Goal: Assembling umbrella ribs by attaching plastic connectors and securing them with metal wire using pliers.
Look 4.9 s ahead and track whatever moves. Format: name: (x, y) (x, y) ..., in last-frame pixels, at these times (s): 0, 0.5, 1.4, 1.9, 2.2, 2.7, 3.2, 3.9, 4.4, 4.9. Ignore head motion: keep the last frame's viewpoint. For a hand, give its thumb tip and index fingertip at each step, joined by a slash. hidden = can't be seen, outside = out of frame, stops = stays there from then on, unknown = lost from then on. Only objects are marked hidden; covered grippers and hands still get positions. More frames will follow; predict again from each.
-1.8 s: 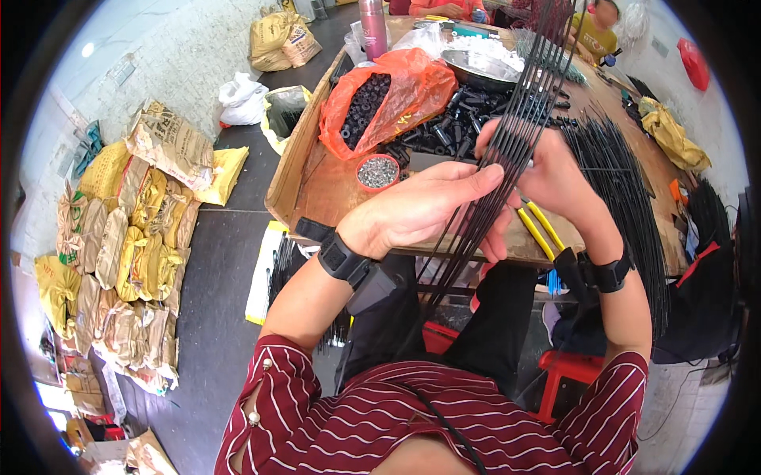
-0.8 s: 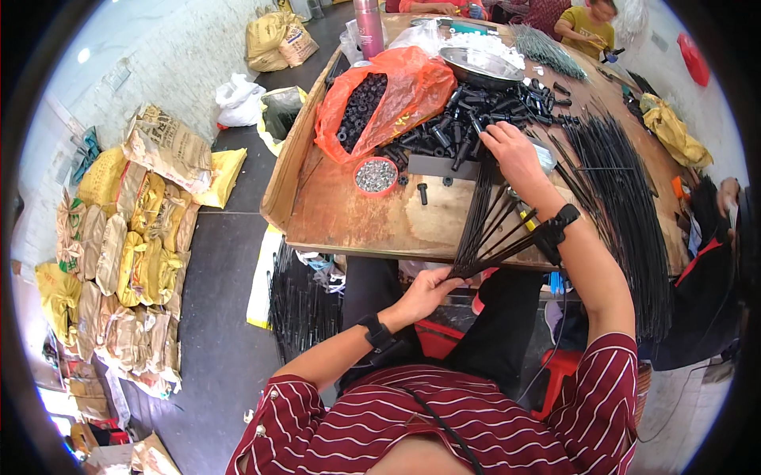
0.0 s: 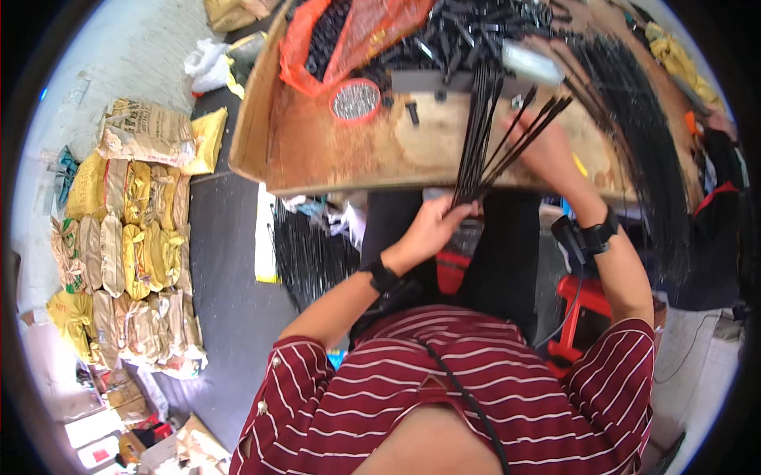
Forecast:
bundle of black umbrella ribs: (472, 178) (469, 178) (463, 182) (472, 158) (473, 165) (460, 169) (447, 175) (430, 168) (424, 173) (446, 168)
left hand: (467, 209)/(474, 210) (464, 209)/(470, 206) (457, 228)/(451, 206) (471, 225)/(496, 162) (467, 219)/(491, 155) (470, 199)/(488, 142) (457, 201)/(480, 139) (431, 189)/(456, 123) (423, 187)/(444, 110) (462, 165)/(488, 103)
right hand: (507, 122)/(514, 130) (495, 250)/(495, 246) (533, 274)/(529, 271) (509, 273)/(507, 270) (520, 273)/(516, 273) (565, 274)/(560, 270) (537, 281)/(534, 281) (555, 278)/(554, 280) (555, 299)/(550, 302) (548, 287)/(543, 291)

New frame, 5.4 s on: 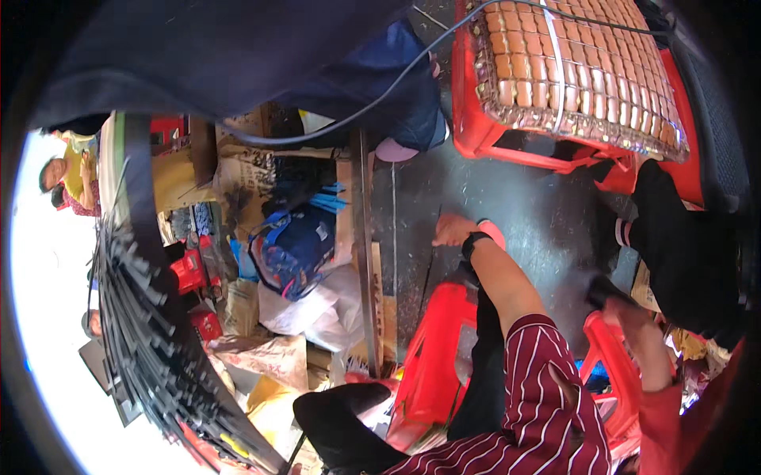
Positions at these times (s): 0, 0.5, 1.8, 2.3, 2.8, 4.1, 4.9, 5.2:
bundle of black umbrella ribs: (293, 457) (297, 449) (293, 459) (284, 461) (279, 463) (249, 445) (262, 447) (263, 449)
single black umbrella rib: (428, 273) (434, 257) (436, 241) (441, 292) outside outside (170, 453) (159, 407)
left hand: (293, 425)/(252, 420) (293, 428)/(260, 422) (289, 456)/(281, 454) (297, 453)/(258, 455) (299, 454)/(248, 454) (284, 454)/(253, 445) (291, 454)/(258, 448) (293, 455)/(258, 450)
right hand: (435, 244)/(446, 242) (434, 251)/(435, 241) (445, 211)/(442, 212) (478, 194)/(467, 184) (454, 407)/(443, 369) outside/(156, 472) (126, 431)/(129, 423) (102, 420)/(104, 411)

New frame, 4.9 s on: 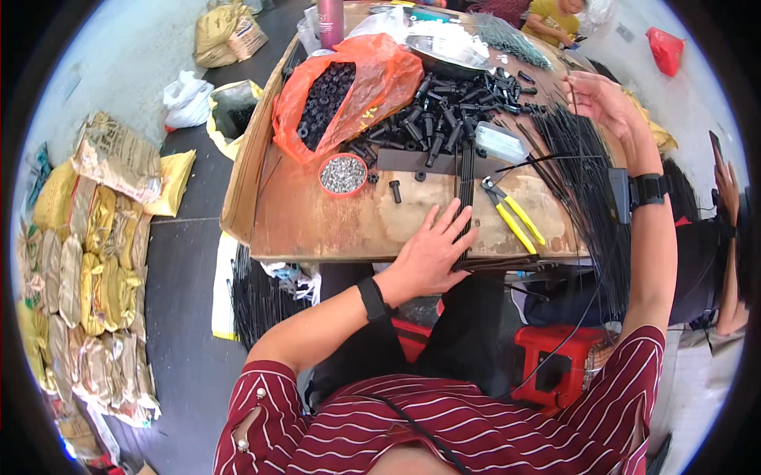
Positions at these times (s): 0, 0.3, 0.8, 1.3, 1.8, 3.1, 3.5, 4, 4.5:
single black umbrella rib: (581, 178) (553, 145) (570, 187) (549, 273) (510, 248) (477, 249) (475, 238) (492, 216) (477, 212)
left hand: (465, 272)/(474, 231) (463, 274)/(475, 232) (467, 274)/(479, 234) (466, 269)/(474, 231) (466, 269)/(470, 228) (463, 275)/(479, 217) (467, 273)/(473, 214) (471, 264)/(486, 219) (465, 275)/(479, 238)
right hand: (571, 77)/(559, 76) (563, 23)/(552, 22) (557, 57)/(546, 56) (533, 186)/(523, 192) (495, 155)/(490, 161) (502, 199)/(493, 207) (485, 228)/(474, 219) (490, 181)/(483, 187) (473, 178)/(476, 178)

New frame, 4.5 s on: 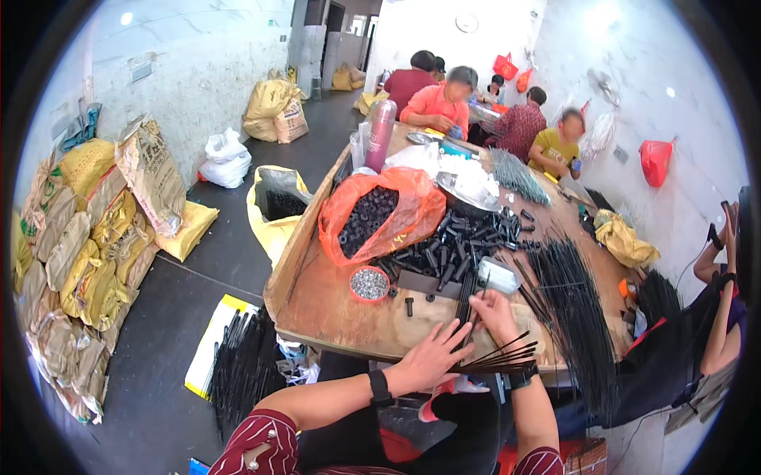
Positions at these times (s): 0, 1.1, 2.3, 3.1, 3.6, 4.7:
right hand: (473, 298)/(475, 298) (457, 276)/(464, 264) (504, 271)/(504, 267) (502, 265)/(504, 265) (504, 271)/(507, 268) (494, 285)/(490, 282)

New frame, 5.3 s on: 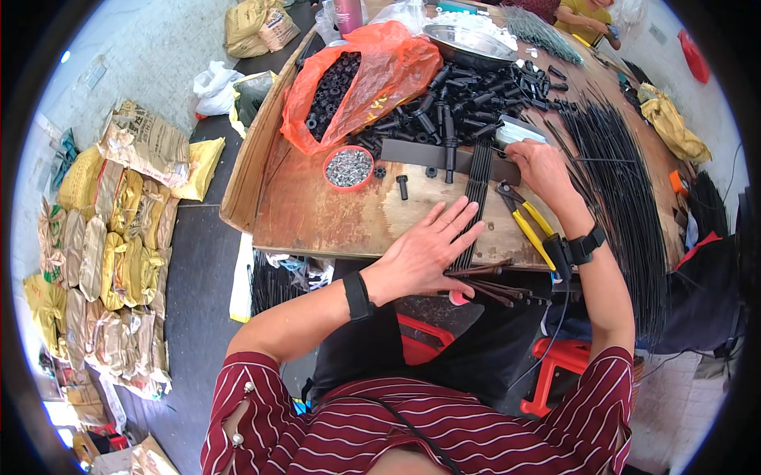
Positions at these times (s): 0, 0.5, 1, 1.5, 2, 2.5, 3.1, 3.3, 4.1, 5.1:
right hand: (518, 156)/(513, 152) (518, 153)/(512, 151) (513, 154)/(509, 149) (510, 154)/(506, 147) (519, 157)/(515, 155) (520, 156)/(518, 157) (515, 148)/(510, 144) (531, 136)/(531, 132) (521, 155)/(518, 153) (513, 153)/(510, 149)

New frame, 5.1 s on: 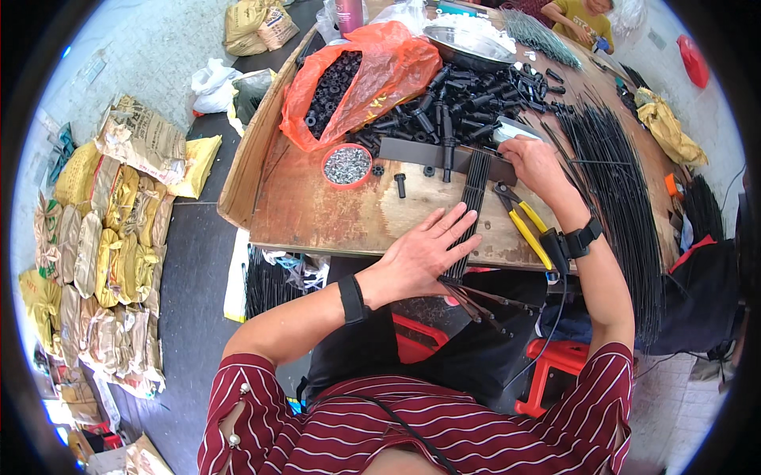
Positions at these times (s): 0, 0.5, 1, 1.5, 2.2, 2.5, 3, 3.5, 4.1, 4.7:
thin metal wire: (491, 151) (485, 149) (484, 150) (483, 150) (484, 143) (484, 143) (484, 143) (440, 288) stops
thin metal wire: hidden hidden hidden hidden hidden hidden (518, 124) (535, 170) (524, 177) (518, 175)
left hand: (449, 286)/(479, 238) (449, 289)/(481, 238) (447, 288)/(481, 237) (452, 291)/(481, 238) (463, 284)/(489, 225) (477, 282)/(487, 260) (484, 270)/(495, 263) (500, 194)/(514, 171) (500, 194)/(512, 172) (506, 197)/(512, 175)
right hand: (509, 154)/(506, 150) (502, 151)/(500, 145) (504, 151)/(501, 146) (511, 154)/(506, 143) (526, 139)/(529, 135) (528, 137)/(531, 135) (530, 135)/(530, 134) (563, 185)/(558, 172) (551, 193)/(547, 180) (560, 197)/(551, 180)

